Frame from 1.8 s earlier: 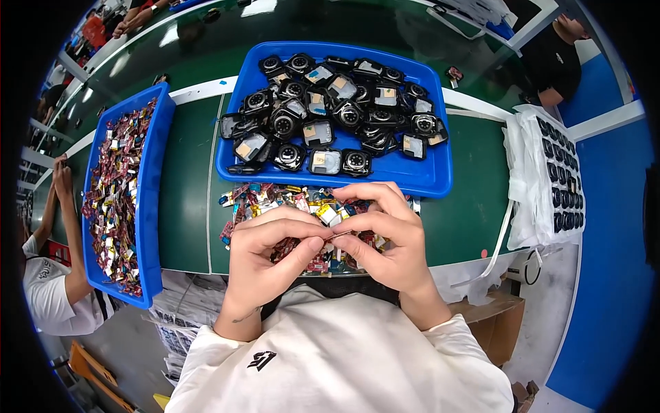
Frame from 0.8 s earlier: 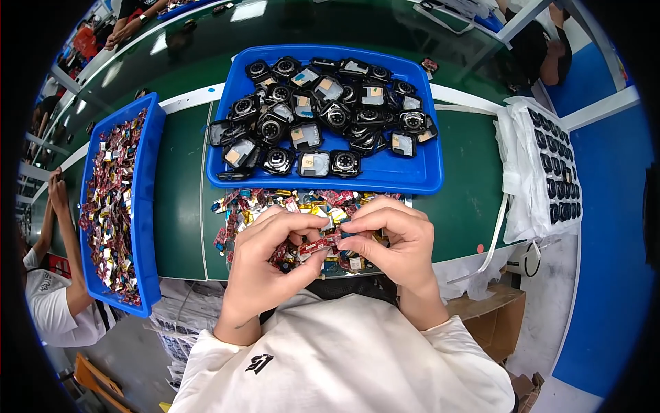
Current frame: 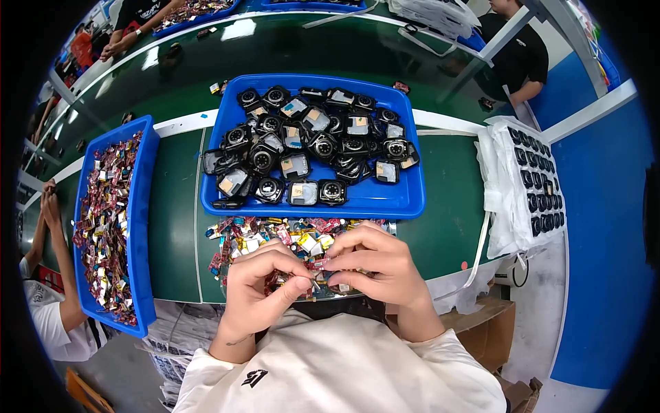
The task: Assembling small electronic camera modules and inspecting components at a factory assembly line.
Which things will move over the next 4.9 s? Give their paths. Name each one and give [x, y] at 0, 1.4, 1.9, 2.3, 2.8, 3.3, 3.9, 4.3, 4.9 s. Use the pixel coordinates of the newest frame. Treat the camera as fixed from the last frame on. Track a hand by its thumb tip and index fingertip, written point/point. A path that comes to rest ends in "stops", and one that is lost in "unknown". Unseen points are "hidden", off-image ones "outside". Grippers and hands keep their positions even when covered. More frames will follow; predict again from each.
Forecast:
red circuit board with battery: [312, 277] [286, 260] [289, 263] [315, 258] [324, 263] [314, 264] [320, 262] [331, 283] [323, 264]
black smartwatch casing: [387, 171] [319, 245] [320, 245] [338, 242] [339, 259] [336, 260] [332, 257] [342, 284] [331, 267]
left hand: [314, 285]/[308, 281] [309, 249]/[308, 247] [312, 250]/[311, 246] [309, 262]/[305, 249] [316, 267]/[310, 261] [322, 269]/[308, 258] [312, 268]/[309, 251] [319, 287]/[327, 274] [314, 271]/[316, 252]
right hand: [332, 279]/[337, 269] [321, 252]/[316, 231] [325, 249]/[322, 234] [336, 244]/[342, 222] [330, 266]/[347, 252] [325, 261]/[336, 248] [332, 260]/[334, 237] [344, 305]/[332, 295] [340, 274]/[335, 271]

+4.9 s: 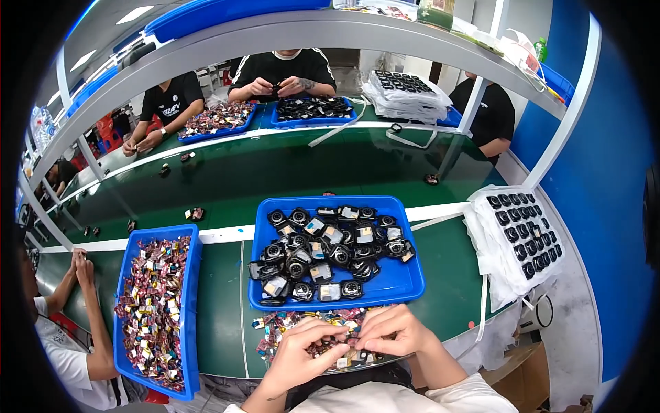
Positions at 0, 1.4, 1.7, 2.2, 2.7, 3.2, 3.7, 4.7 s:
red circuit board with battery: [351, 340] [365, 307] [369, 323] [374, 327] [374, 312] [396, 249] [462, 180] [421, 203]
black smartwatch casing: [357, 342] [366, 315] [367, 331] [373, 334] [371, 320] [399, 255] [460, 178] [421, 200]
left hand: [344, 346]/[344, 332] [221, 320]/[229, 308] [181, 332]/[237, 274] [246, 363]/[299, 287] [294, 263]/[284, 269] [221, 242]/[226, 259] [235, 241]/[233, 262] [225, 242]/[227, 238]
right hand: [365, 346]/[361, 344] [389, 307]/[384, 300] [388, 319]/[381, 312] [382, 320]/[377, 315] [384, 311]/[381, 305] [415, 261]/[411, 250] [441, 188]/[460, 176] [356, 309]/[349, 298]

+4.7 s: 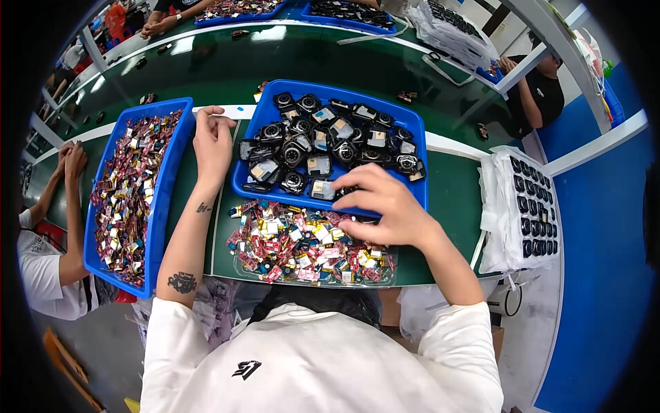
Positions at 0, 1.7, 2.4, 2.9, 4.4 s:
red circuit board with battery: hidden [346, 204] [336, 210] [334, 214] [295, 180]
left hand: [222, 118]/[225, 115] [326, 215]/[312, 202] [328, 217]/[324, 206] [325, 220]/[326, 207] [306, 173]/[303, 172]
right hand: [349, 219]/[345, 204] [352, 208]/[346, 189] [345, 218]/[348, 206] [350, 218]/[343, 198] [334, 187]/[338, 174]

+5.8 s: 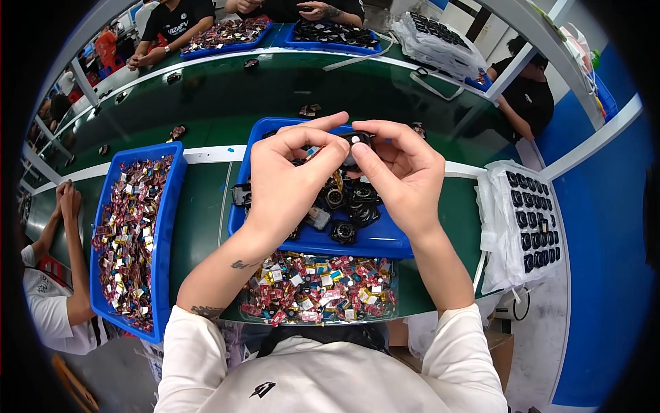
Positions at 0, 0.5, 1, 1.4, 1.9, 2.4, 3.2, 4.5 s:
red circuit board with battery: [322, 152] [337, 153] [359, 150] [364, 149] [364, 162] [374, 165] [461, 142] [401, 143]
black smartwatch casing: [356, 140] [369, 133] [376, 139] [377, 139] [369, 150] [383, 171] [467, 143] [407, 146]
left hand: [342, 146]/[345, 145] [357, 151]/[355, 143] [361, 158]/[359, 151] [358, 151]/[359, 146] [359, 153]/[356, 149] [343, 147]/[347, 133] [342, 141]/[339, 136] [344, 127]/[334, 137]
right hand: [357, 150]/[356, 125] [377, 137]/[379, 125] [377, 137]/[378, 123] [377, 141]/[386, 132] [381, 154]/[382, 140] [399, 160]/[396, 154] [453, 142]/[466, 136] [302, 275]/[298, 267]

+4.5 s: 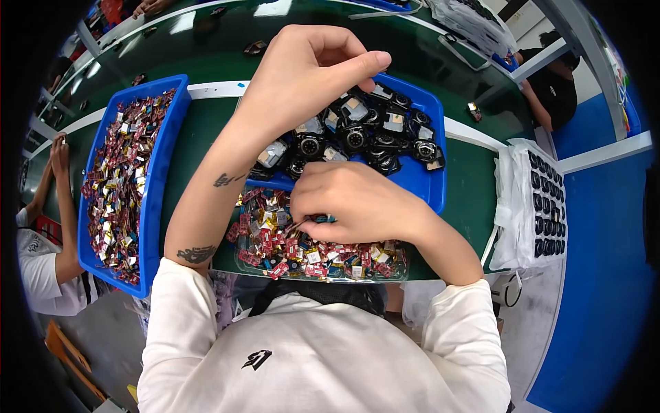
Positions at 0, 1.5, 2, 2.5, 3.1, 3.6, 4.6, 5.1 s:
red circuit board with battery: [293, 227] [449, 63] [442, 77] [426, 23] [355, 16] [380, 39] [365, 73] [406, 70]
black smartwatch casing: [355, 138] [355, 138] [355, 138] [355, 138] [355, 140] [373, 95] [374, 99] [402, 84]
left hand: [383, 61]/[367, 71] [372, 102]/[360, 91] [385, 107]/[382, 101] [374, 79]/[368, 78] [359, 58]/[352, 64] [360, 80]/[354, 86] [352, 93]/[347, 93] [369, 88]/[362, 85]
right hand: [312, 224]/[308, 214] [409, 98]/[411, 87] [418, 97]/[412, 108] [406, 118]/[401, 116] [363, 151]/[362, 126] [367, 102]/[369, 96] [369, 100]/[358, 82] [403, 79]/[393, 69]

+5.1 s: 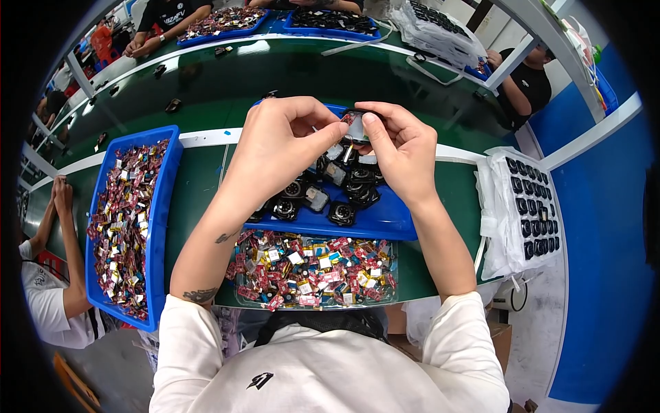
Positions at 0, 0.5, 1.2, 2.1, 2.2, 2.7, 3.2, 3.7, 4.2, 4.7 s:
red circuit board with battery: [344, 122] [357, 126] [362, 120] [444, 124] [446, 126] [418, 126] stops
black smartwatch casing: [357, 126] [372, 123] [374, 121] [449, 127] [451, 129] [425, 128] stops
red circuit board with battery: hidden hidden hidden hidden hidden hidden [244, 240] [253, 216] [339, 136] [338, 127]
left hand: [336, 129]/[330, 127] [351, 132]/[347, 133] [349, 125]/[345, 128] [316, 107]/[315, 101] [317, 105]/[314, 102] [289, 76]/[289, 81] [287, 59]/[294, 72] [250, 85]/[254, 98] [325, 141]/[337, 114] [320, 126]/[322, 109]
right hand: [366, 116]/[358, 107] [366, 120]/[366, 112] [368, 124]/[371, 102] [452, 131]/[454, 128] [452, 132]/[456, 127] [342, 146]/[332, 128] [264, 243]/[252, 233] [272, 213]/[258, 204] [357, 136]/[355, 122] [347, 144]/[350, 131]

